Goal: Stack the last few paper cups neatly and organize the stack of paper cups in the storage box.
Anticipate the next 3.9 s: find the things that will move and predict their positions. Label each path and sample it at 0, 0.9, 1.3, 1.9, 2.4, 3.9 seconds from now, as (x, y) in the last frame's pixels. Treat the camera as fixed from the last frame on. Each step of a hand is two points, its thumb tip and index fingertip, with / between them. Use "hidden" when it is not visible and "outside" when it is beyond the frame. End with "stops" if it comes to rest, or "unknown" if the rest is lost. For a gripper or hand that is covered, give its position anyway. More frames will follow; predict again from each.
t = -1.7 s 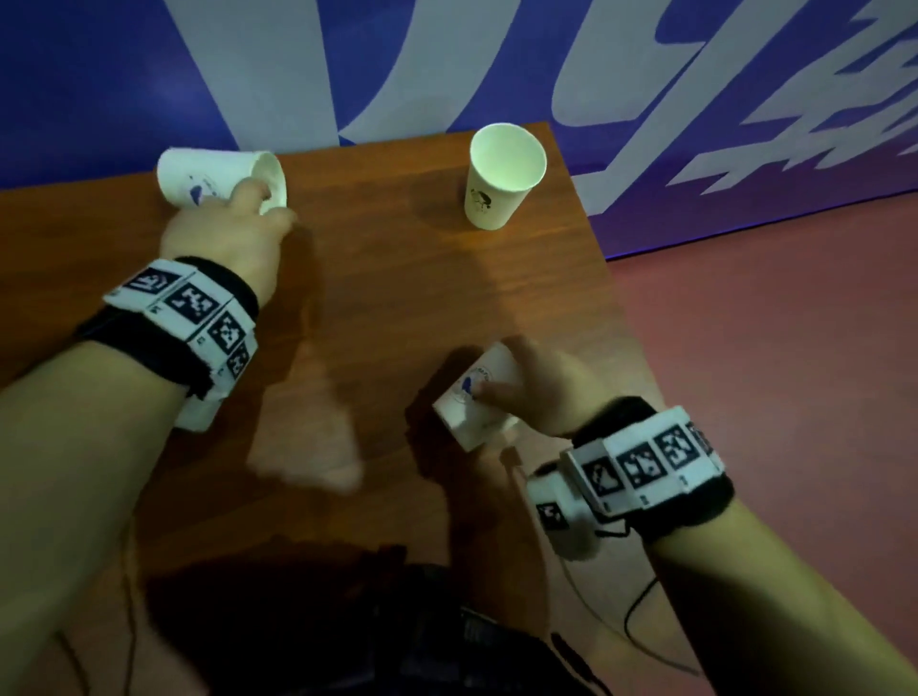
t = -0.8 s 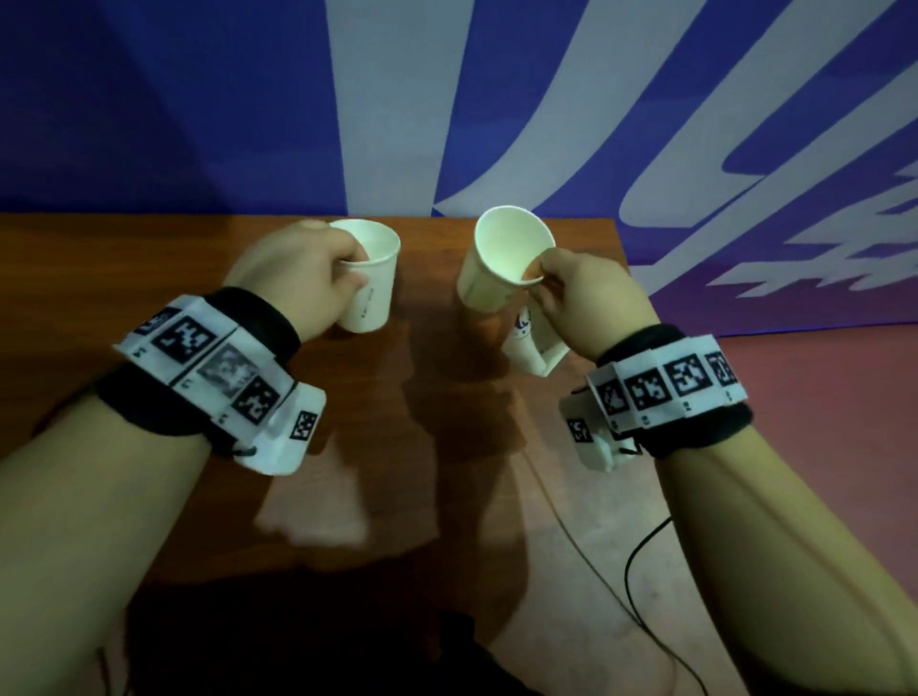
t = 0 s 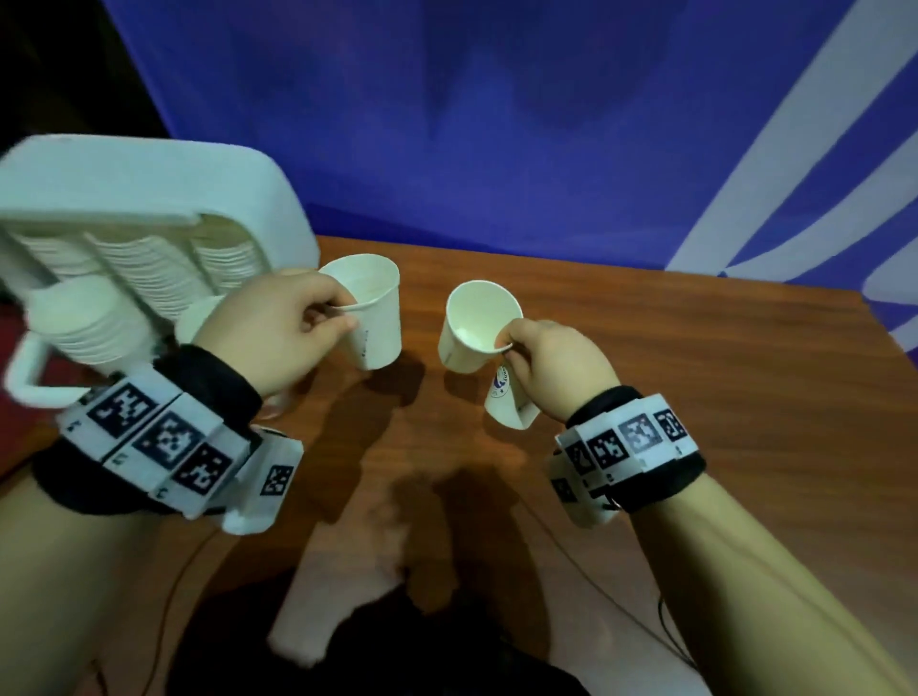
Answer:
white paper cup: (367, 309) (162, 290) (177, 288) (228, 319) hidden hidden
white paper cup: (476, 326) (319, 405) (295, 366) (209, 258) (219, 312) hidden
white paper cup: (511, 397) (346, 372) (281, 409) (281, 409) hidden (103, 311)
stack of white paper cups: (201, 321) (201, 321) (201, 321) (224, 342) (227, 336) (169, 337)
left hand: (358, 308)/(357, 304) (143, 295)/(157, 292) (155, 294)/(169, 296) (242, 371)/(210, 297) (249, 365)/(223, 305) (218, 372)/(195, 304)
right hand: (511, 346)/(499, 334) (327, 424)/(332, 415) (306, 385)/(325, 383) (206, 281)/(230, 282) (234, 348)/(229, 344) (198, 344)/(185, 290)

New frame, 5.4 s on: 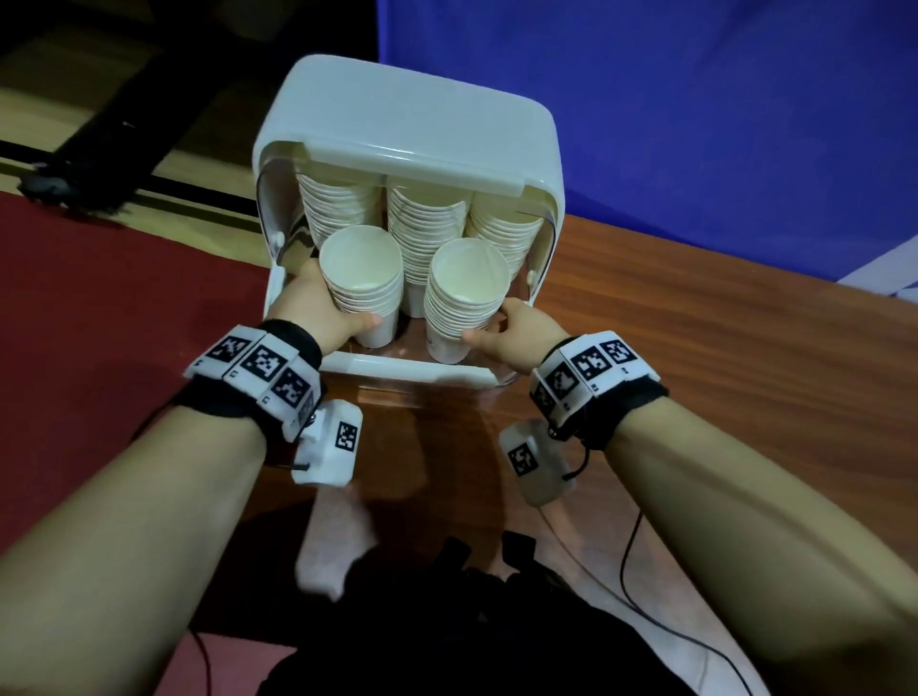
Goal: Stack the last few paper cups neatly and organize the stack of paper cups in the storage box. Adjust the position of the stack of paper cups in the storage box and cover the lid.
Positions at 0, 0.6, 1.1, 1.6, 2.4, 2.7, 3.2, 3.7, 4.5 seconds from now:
stack of white paper cups: (462, 297) (478, 322) (478, 322) (478, 322) (478, 322) (478, 322) (478, 322) (492, 319) (447, 280)
clear storage box lid with white handle: (412, 168) (416, 167) (410, 236) (409, 227) (424, 172) (415, 162) (413, 160) (431, 162) (413, 156)
left hand: (376, 316)/(337, 265) (357, 208)/(338, 123) (336, 280)/(328, 202) (349, 279)/(343, 181) (399, 220)/(378, 122) (394, 233)/(369, 123) (391, 204)/(373, 114) (393, 213)/(371, 117) (373, 207)/(371, 117)
right hand: (460, 329)/(485, 313) (503, 198)/(496, 170) (499, 263)/(482, 222) (497, 235)/(469, 212) (464, 283)/(467, 158) (436, 215)/(470, 140) (463, 176)/(454, 124) (519, 349)/(477, 194) (463, 282)/(462, 144)

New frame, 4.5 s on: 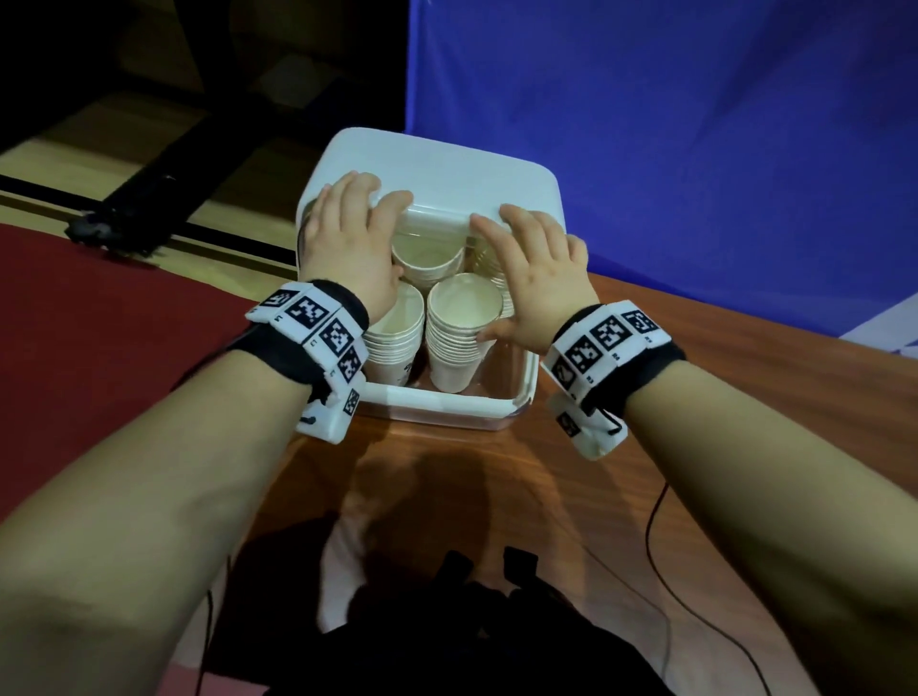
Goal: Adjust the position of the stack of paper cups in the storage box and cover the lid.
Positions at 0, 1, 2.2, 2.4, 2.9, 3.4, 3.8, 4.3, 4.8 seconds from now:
stack of white paper cups: (462, 330) (465, 338) (466, 349) stops
clear storage box lid with white handle: (435, 220) (436, 222) (430, 234) (429, 238) (427, 246) (438, 257) (431, 306) (431, 306) (428, 296)
left hand: (397, 262)/(399, 187) (407, 350)/(367, 280) (395, 279)/(359, 197) (406, 283)/(358, 203) (409, 264)/(354, 209) (408, 260)/(387, 217) (397, 333)/(380, 292) (391, 347)/(376, 296) (372, 408)/(372, 349)
right hand: (476, 331)/(478, 211) (455, 346)/(487, 295) (464, 283)/(500, 231) (451, 297)/(493, 235) (443, 268)/(483, 232) (452, 278)/(474, 240) (456, 362)/(465, 308) (480, 383)/(484, 335) (477, 415)/(469, 372)

